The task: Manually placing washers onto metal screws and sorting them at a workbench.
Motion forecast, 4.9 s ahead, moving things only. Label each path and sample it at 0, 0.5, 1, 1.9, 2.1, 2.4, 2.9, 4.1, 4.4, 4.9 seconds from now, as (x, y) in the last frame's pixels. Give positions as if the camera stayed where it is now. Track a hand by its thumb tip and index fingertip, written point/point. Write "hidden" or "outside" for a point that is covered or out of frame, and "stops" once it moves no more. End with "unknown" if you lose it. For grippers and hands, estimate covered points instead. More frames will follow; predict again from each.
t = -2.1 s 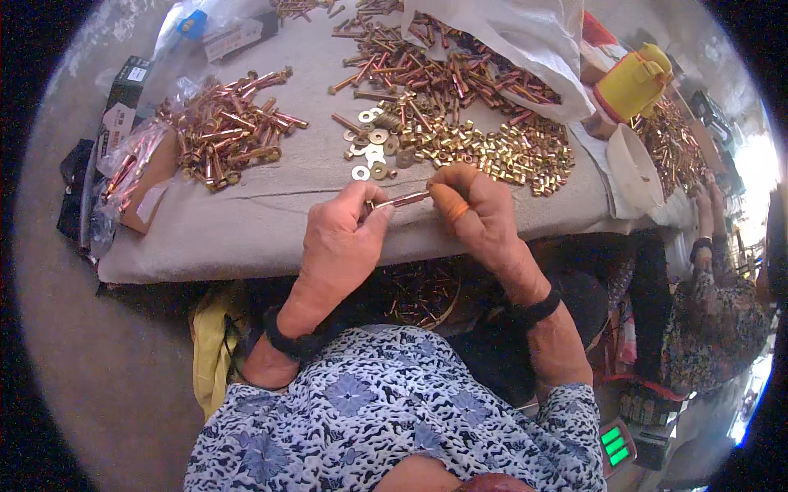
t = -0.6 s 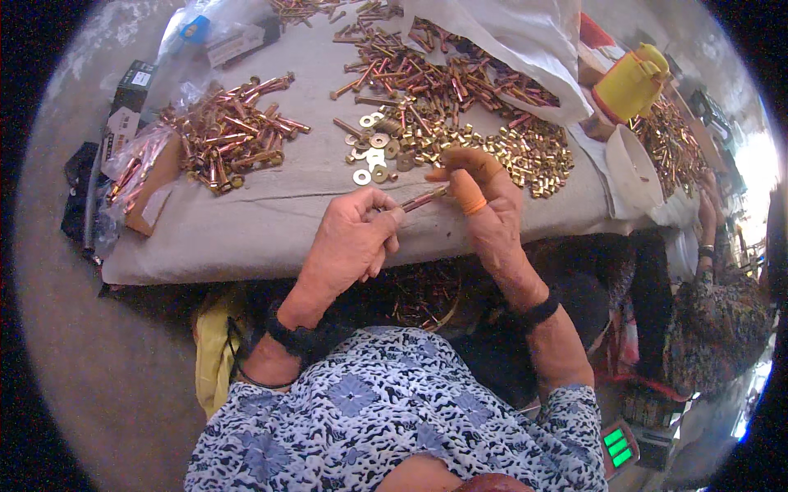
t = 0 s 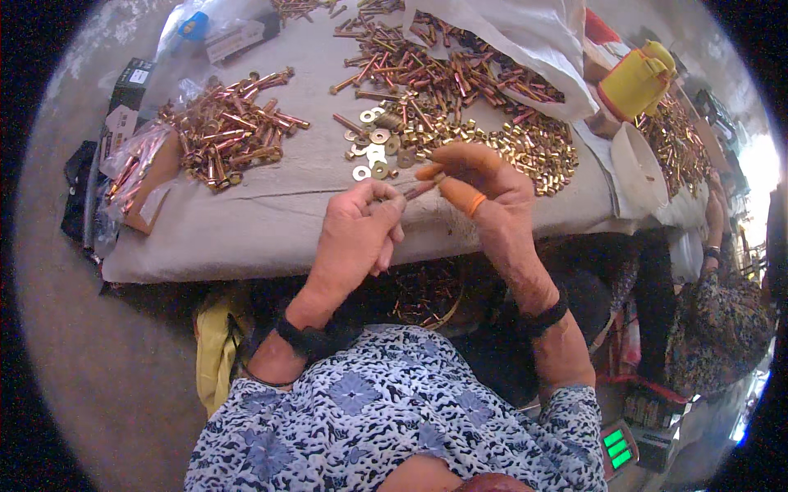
long hex bolt: (348, 124) (348, 124) (348, 124) (348, 124) (348, 124) hidden hidden (395, 174) (408, 168) (433, 173)
flat brass washer: hidden hidden hidden hidden hidden hidden hidden (398, 172) (407, 170) (427, 180)
left hand: (401, 201)/(401, 205) (390, 201)/(388, 210) (399, 213)/(398, 219) (339, 159)/(341, 161) (223, 69)/(222, 65) (369, 129)/(352, 126) (344, 128)/(340, 118) (382, 178)/(396, 186) (397, 175)/(411, 180) (413, 181)/(423, 187)
right hand: (446, 179)/(442, 154) (445, 166)/(443, 182) (437, 190)/(439, 189) (439, 185)/(438, 197) (432, 188)/(430, 196) (418, 196)/(422, 194) (383, 178)/(394, 176) (437, 162)/(441, 125) (535, 129)/(531, 110) (510, 130)/(516, 123)

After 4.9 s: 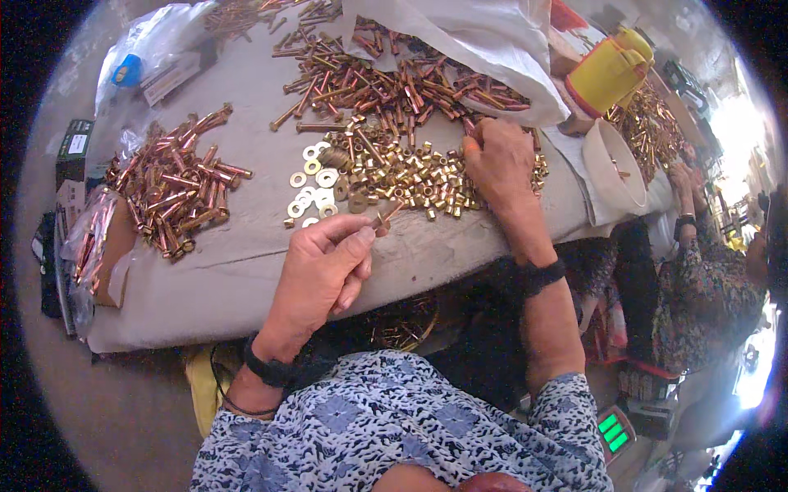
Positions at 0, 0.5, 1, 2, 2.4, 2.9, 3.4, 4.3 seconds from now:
long hex bolt: (387, 219) (380, 212) (386, 220) (337, 226) (348, 238) (357, 241) (360, 238) (374, 232)
copper-colored sleeve: (469, 127) (448, 161) (417, 210) (348, 222) (359, 234) (370, 238) (369, 233) (382, 227)
small brass nut: hidden hidden hidden hidden hidden hidden (394, 221) (410, 215)
left hand: (367, 231)/(379, 232) (360, 231)/(363, 233) (364, 237)/(366, 232) (324, 239)/(328, 244) (342, 247)/(343, 251) (344, 250)/(344, 247) (347, 249)/(349, 247) (355, 244)/(357, 248)
right hand: (470, 141)/(476, 132) (472, 172)/(459, 160) (439, 214)/(425, 200) (388, 213)/(392, 202) (395, 230)/(374, 219) (395, 224)/(395, 218) (393, 230)/(385, 221) (412, 205)/(413, 195)

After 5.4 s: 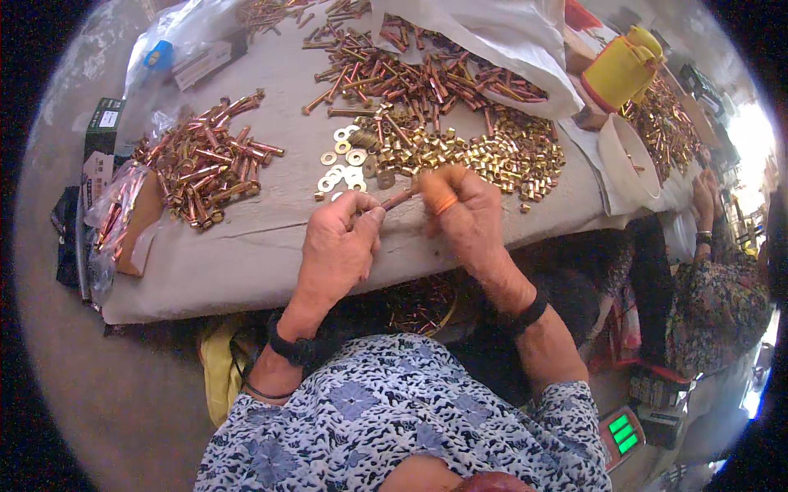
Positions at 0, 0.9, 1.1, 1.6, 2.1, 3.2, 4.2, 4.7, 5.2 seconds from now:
long hex bolt: (394, 200) (402, 209) (404, 217) (395, 208) (388, 234) hidden hidden hidden hidden
copper-colored sleeve: (398, 198) (406, 206) (410, 215) (400, 206) (392, 233) hidden hidden hidden hidden
small brass nut: (417, 188) (429, 196) (428, 195) (428, 194) (410, 225) hidden hidden hidden hidden
left hand: (379, 212)/(381, 218) (387, 219)/(388, 225) (389, 223)/(390, 229) (373, 223)/(374, 225) (374, 242)/(374, 251) (333, 99)/(326, 78) (334, 118)/(336, 111) (318, 98)/(317, 89) (335, 90)/(341, 80)
right hand: (425, 189)/(422, 184) (433, 189)/(434, 191) (431, 198)/(432, 205) (427, 210)/(430, 198) (408, 234)/(411, 224) (405, 263)/(405, 251) (409, 265)/(407, 251) stops

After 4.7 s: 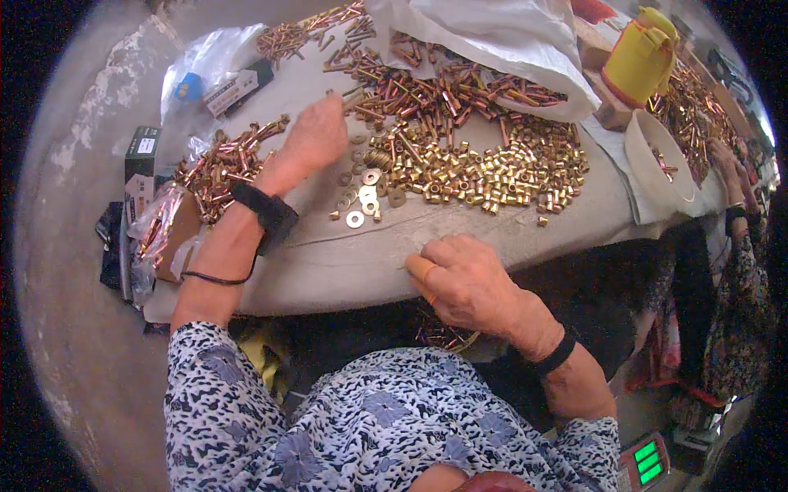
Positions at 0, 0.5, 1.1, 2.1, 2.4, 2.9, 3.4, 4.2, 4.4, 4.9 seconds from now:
bunch of hex bolts: (341, 101) (344, 97) (347, 92) (362, 213) (365, 217) (350, 227) (337, 203) (298, 226) (300, 233) (318, 239)
left hand: (336, 122)/(334, 113) (353, 112)/(358, 102) (344, 96)/(340, 94) (379, 192)/(384, 202) (387, 199)/(391, 206) (371, 219)/(381, 204) (354, 198)/(370, 190) (305, 216)/(324, 210) (316, 231)/(330, 228) (340, 245)/(347, 238)
right hand: (423, 282)/(417, 268) (424, 286)/(416, 271) (424, 286)/(414, 270) (421, 222)/(423, 206) (382, 267)/(380, 245) (376, 280)/(368, 244) (373, 274)/(347, 233) (403, 222)/(396, 199) (396, 217)/(384, 203) (376, 213)/(372, 205)

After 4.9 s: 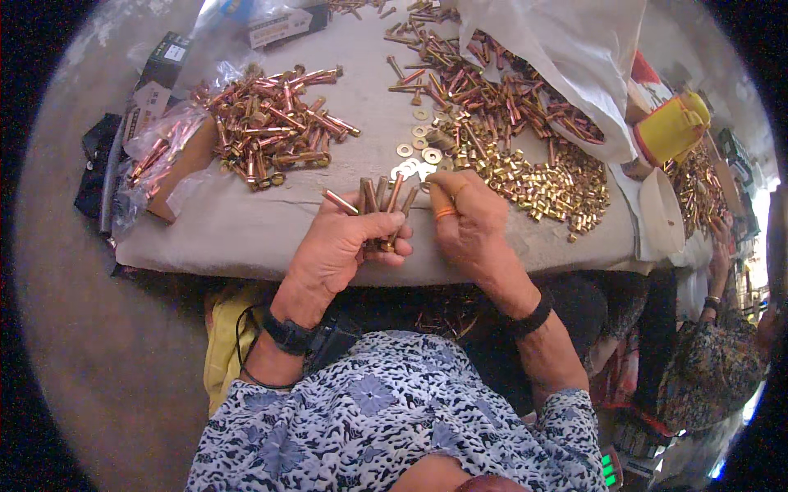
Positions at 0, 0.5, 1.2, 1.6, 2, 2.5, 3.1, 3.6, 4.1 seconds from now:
bunch of hex bolts: (369, 203) (372, 206) (386, 210) (389, 194) (394, 198) (395, 197) (398, 199) (403, 204) (428, 219)
long hex bolt: (408, 203) (417, 206) (432, 217) (446, 194) (447, 200) (446, 199) (450, 200) (455, 206) (467, 238)
flat brass washer: (426, 184) (432, 196) (442, 212) (437, 200) (440, 202) (440, 202) (443, 204) (445, 208) hidden
copper-colored sleeve: hidden hidden hidden hidden hidden (514, 153) (477, 190) (473, 202) hidden
left hand: (397, 215)/(399, 210) (403, 227)/(405, 215) (417, 225)/(414, 223) (420, 209)/(413, 207) (421, 213)/(417, 213) (420, 214)/(417, 215) (425, 214)/(421, 214) (427, 217)/(423, 225) (456, 236)/(449, 239)
right hand: (436, 192)/(433, 183) (418, 236)/(410, 215) (452, 205)/(452, 194) (556, 154)/(563, 157) (546, 158)/(553, 156) (521, 163)/(526, 152) (492, 203)/(486, 187) (494, 206)/(494, 190) (474, 249)/(471, 228)

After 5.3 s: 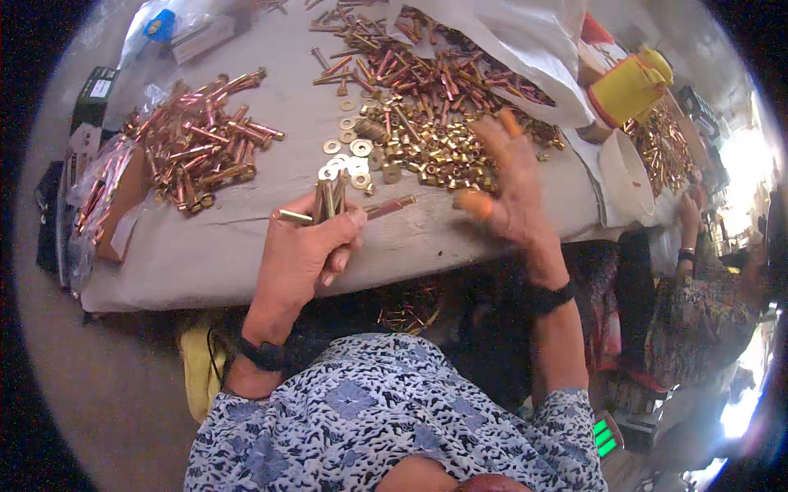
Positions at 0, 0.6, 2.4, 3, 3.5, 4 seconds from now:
bunch of hex bolts: (323, 204) (276, 201) (309, 214) (312, 213) stops
long hex bolt: (384, 208) (334, 194) (362, 220) (363, 223) stops
copper-colored sleeve: (387, 207) (336, 193) (364, 218) (366, 222) (369, 221) (371, 226)
pile of brass nuts: (453, 157) (415, 135) (467, 146) stops
left hand: (358, 215)/(355, 221) (311, 203)/(312, 204) (337, 226)/(336, 229) (342, 230)/(341, 232) stops
right hand: (457, 196)/(478, 126) (419, 160)/(424, 135) (400, 218)/(395, 202) (401, 223)/(391, 207) (400, 223)/(400, 199) (401, 227)/(396, 207)

